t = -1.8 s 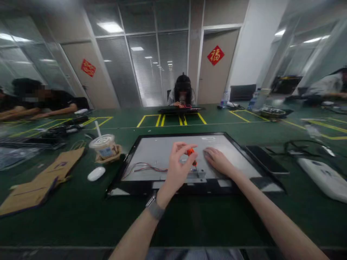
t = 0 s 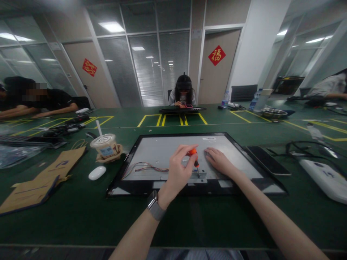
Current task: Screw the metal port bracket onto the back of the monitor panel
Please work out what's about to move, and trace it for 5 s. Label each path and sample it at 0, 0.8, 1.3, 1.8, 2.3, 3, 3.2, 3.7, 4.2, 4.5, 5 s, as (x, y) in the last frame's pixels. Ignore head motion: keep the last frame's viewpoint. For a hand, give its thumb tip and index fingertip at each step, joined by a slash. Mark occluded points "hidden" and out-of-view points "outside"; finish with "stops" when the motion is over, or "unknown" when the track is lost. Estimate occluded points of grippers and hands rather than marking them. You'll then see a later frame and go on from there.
left hand: (194, 154)/(199, 147) (193, 154)/(198, 145) (191, 152)/(196, 144) (193, 155)/(197, 147) (196, 155)/(194, 149) (194, 152)/(197, 147) (191, 151)/(198, 146) (188, 148)/(195, 144) (189, 149)/(194, 143) (192, 151)/(196, 149) (194, 154)/(197, 149)

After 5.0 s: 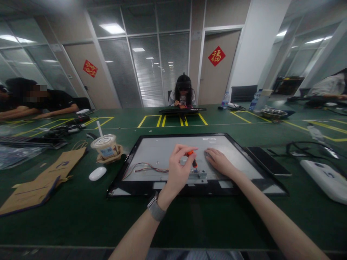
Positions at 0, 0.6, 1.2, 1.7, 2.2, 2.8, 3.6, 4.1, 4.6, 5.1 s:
left hand: (194, 154)/(197, 150) (191, 151)/(193, 147) (185, 150)/(192, 143) (189, 153)/(197, 148) (190, 151)/(196, 146) (191, 154)/(198, 148) (193, 154)/(198, 147) (196, 154)/(198, 149) (193, 153)/(198, 147) (188, 151)/(195, 145)

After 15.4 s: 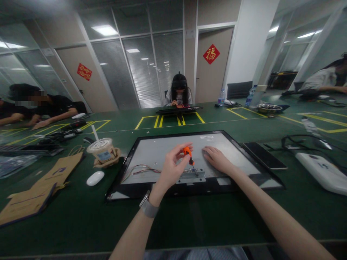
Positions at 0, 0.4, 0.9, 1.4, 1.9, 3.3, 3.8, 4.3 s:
orange and black screwdriver: (190, 158) (192, 158) (194, 159) (191, 159) (191, 158) (179, 155) stops
left hand: (191, 156)/(193, 145) (191, 155)/(195, 146) (196, 159)/(199, 150) (193, 156)/(195, 148) (189, 155)/(194, 144) (187, 152)/(181, 143) (186, 152)/(181, 144) (184, 152)/(180, 145)

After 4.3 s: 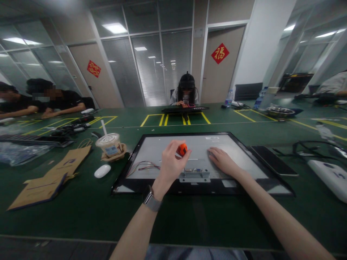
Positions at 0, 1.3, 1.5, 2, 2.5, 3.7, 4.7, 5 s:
left hand: (190, 151)/(186, 144) (181, 144)/(189, 141) (185, 145)/(190, 141) (183, 146)/(188, 141) (180, 145)/(185, 137) (190, 149)/(190, 145) (177, 143)/(185, 144) (178, 143)/(184, 140)

